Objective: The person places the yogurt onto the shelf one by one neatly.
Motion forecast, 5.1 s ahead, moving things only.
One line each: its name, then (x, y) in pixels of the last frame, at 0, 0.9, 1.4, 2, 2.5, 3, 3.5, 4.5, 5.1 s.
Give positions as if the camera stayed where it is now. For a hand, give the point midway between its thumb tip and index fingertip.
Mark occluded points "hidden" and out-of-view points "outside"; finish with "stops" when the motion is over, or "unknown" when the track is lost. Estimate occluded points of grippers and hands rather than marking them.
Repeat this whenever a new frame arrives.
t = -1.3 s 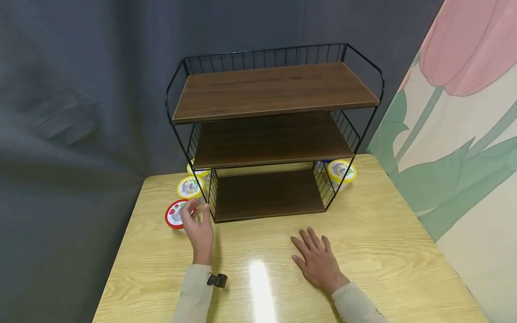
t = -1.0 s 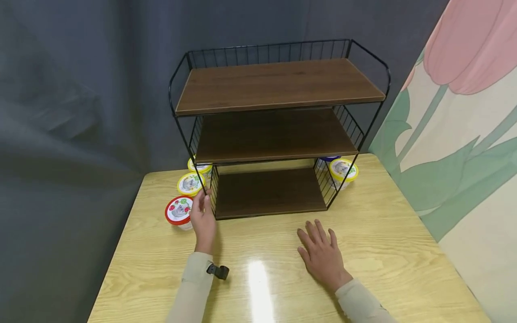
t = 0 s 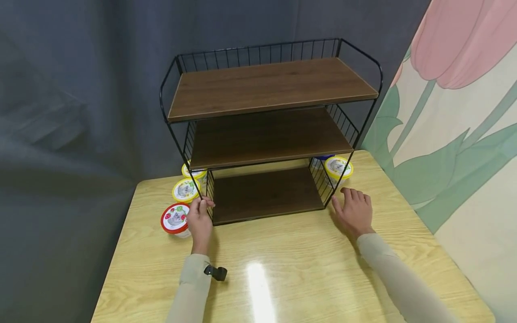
yellow-lidded yogurt cup: (338, 170) (338, 172) (336, 172) (341, 177) (346, 182) (348, 187) (349, 191) (354, 209) (349, 190)
right hand: (345, 194) (349, 177) (343, 175) (347, 181) (350, 185) (351, 190) (356, 190) (366, 204) (361, 188)

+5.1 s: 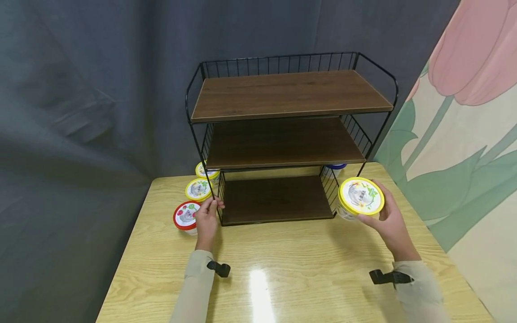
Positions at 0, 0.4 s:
yellow-lidded yogurt cup: (359, 199) (349, 189)
right hand: (372, 198) (364, 185)

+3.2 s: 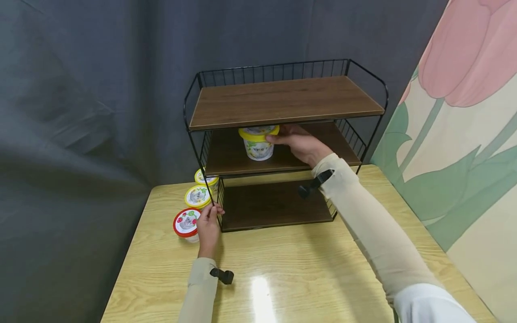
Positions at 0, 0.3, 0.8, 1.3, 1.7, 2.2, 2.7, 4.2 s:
yellow-lidded yogurt cup: (259, 142) (252, 142) (246, 141) stops
right hand: (270, 133) (263, 132) (258, 134) (259, 130) (260, 129) (283, 148) (311, 216) (355, 179)

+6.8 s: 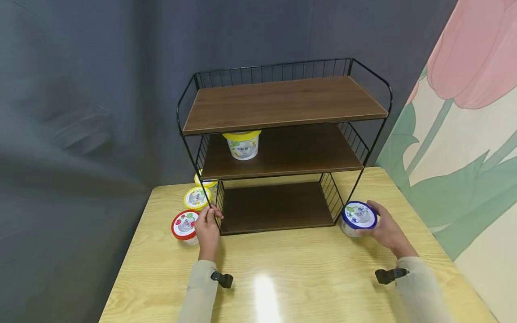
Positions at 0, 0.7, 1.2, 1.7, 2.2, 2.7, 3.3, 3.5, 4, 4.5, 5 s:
blue-lidded yogurt cup: (358, 219) (351, 239) (348, 235) (344, 218) (335, 188) (322, 151) (314, 140) stops
right hand: (368, 217) (363, 234) (358, 228) (358, 212) (353, 179) (337, 141) (327, 128) (325, 125) (329, 127) (324, 123) (324, 126)

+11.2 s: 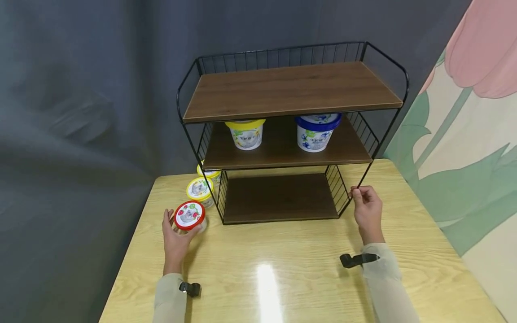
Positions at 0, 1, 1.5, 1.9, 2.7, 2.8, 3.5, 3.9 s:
red-lidded yogurt cup: (190, 218) (196, 234) (224, 241) (240, 233) (249, 207) (250, 204) (258, 199) (270, 199)
left hand: (189, 217) (197, 233) (228, 241) (243, 232) (253, 207) (254, 204) (262, 198) (270, 203)

